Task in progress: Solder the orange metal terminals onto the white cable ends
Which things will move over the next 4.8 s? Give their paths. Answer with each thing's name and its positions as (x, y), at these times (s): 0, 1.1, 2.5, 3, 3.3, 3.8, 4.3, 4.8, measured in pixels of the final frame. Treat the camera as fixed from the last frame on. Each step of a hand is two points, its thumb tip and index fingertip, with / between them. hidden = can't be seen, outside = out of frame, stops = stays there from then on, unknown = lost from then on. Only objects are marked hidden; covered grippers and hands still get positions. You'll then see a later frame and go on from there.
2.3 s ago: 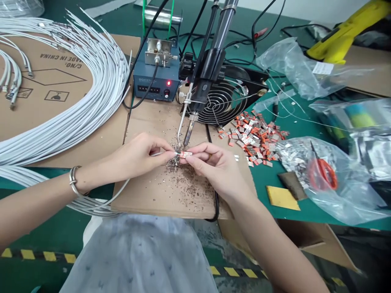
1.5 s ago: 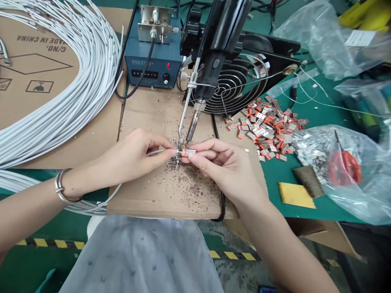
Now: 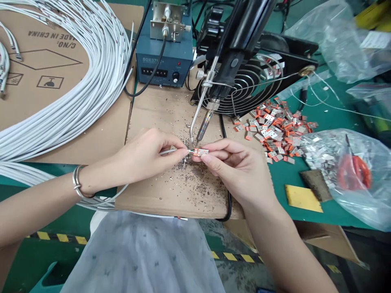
white cable: (124, 188) (182, 241) hidden hidden hidden hidden hidden hidden
orange metal terminal: (200, 152) (212, 248) hidden hidden hidden hidden hidden hidden
white cable: hidden hidden hidden hidden hidden (163, 258) (155, 255) (159, 250)
left hand: (187, 153)/(187, 157) (168, 246)/(170, 244) (70, 148)/(66, 130) unknown
right hand: (198, 155)/(202, 150) (308, 259)/(291, 249) outside (305, 287)/outside (254, 261)/(255, 288) (161, 263)/(166, 259) (165, 254)/(159, 257) (166, 249)/(158, 249)

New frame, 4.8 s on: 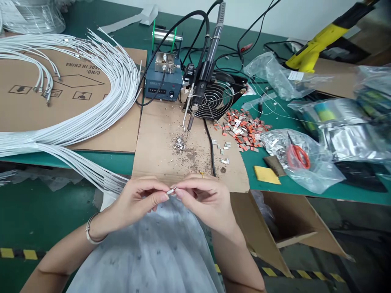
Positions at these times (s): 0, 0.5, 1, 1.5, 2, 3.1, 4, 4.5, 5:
white cable: (169, 192) (166, 192) (168, 191) (168, 186) (179, 185) (179, 184) (159, 181) (153, 157) (154, 157)
orange metal terminal: hidden hidden hidden hidden hidden hidden hidden (208, 135) (190, 135)
left hand: (169, 195)/(172, 198) (169, 192)/(163, 200) (174, 196)/(161, 203) (172, 191)/(164, 196) (178, 190)/(180, 193) (181, 186)/(178, 193) (169, 162)/(161, 170) (184, 138)/(180, 141) (184, 140)/(184, 141)
right hand: (174, 190)/(169, 190) (168, 189)/(163, 189) (169, 188)/(173, 195) (174, 186)/(173, 183) (183, 189)/(182, 179) (182, 183)/(182, 186) (224, 131)/(226, 129) (205, 135)/(209, 135) (189, 137)/(189, 136)

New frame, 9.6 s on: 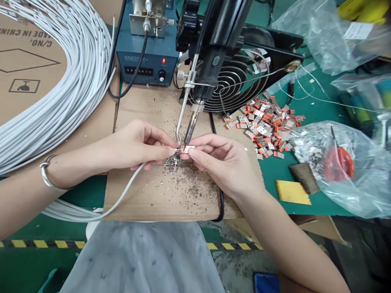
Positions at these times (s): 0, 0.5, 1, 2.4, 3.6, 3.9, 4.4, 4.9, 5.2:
right hand: (187, 152)/(188, 146) (183, 155)/(185, 147) (180, 158)/(184, 149) (189, 152)/(185, 147) (190, 151)/(188, 146) (189, 149)/(188, 146) (189, 151)/(188, 147) (191, 151)/(188, 146) (185, 151)/(184, 148)

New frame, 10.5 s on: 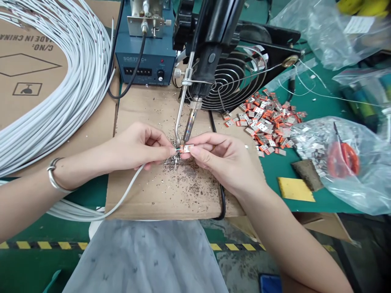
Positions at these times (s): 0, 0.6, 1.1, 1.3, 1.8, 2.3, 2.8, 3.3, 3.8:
white cable: (130, 185) (130, 186) (130, 184) (131, 185) (130, 186) (127, 189) (126, 191) (107, 261) (178, 252)
orange metal terminal: (187, 148) (188, 148) (188, 149) (187, 149) (186, 149) (188, 150) (186, 156) (209, 206) (208, 275)
left hand: (174, 154)/(172, 160) (173, 154)/(171, 159) (175, 155)/(172, 159) (173, 153)/(170, 158) (173, 155)/(171, 160) (174, 156)/(174, 161) (174, 161)/(173, 166) (198, 220)/(181, 223) (173, 265)/(176, 256)
right hand: (186, 149)/(186, 145) (187, 149)/(186, 146) (188, 149)/(187, 145) (186, 149)/(186, 146) (186, 149)/(185, 146) (187, 150)/(186, 148) (187, 159)/(188, 153) (209, 204)/(207, 199) (211, 270)/(206, 259)

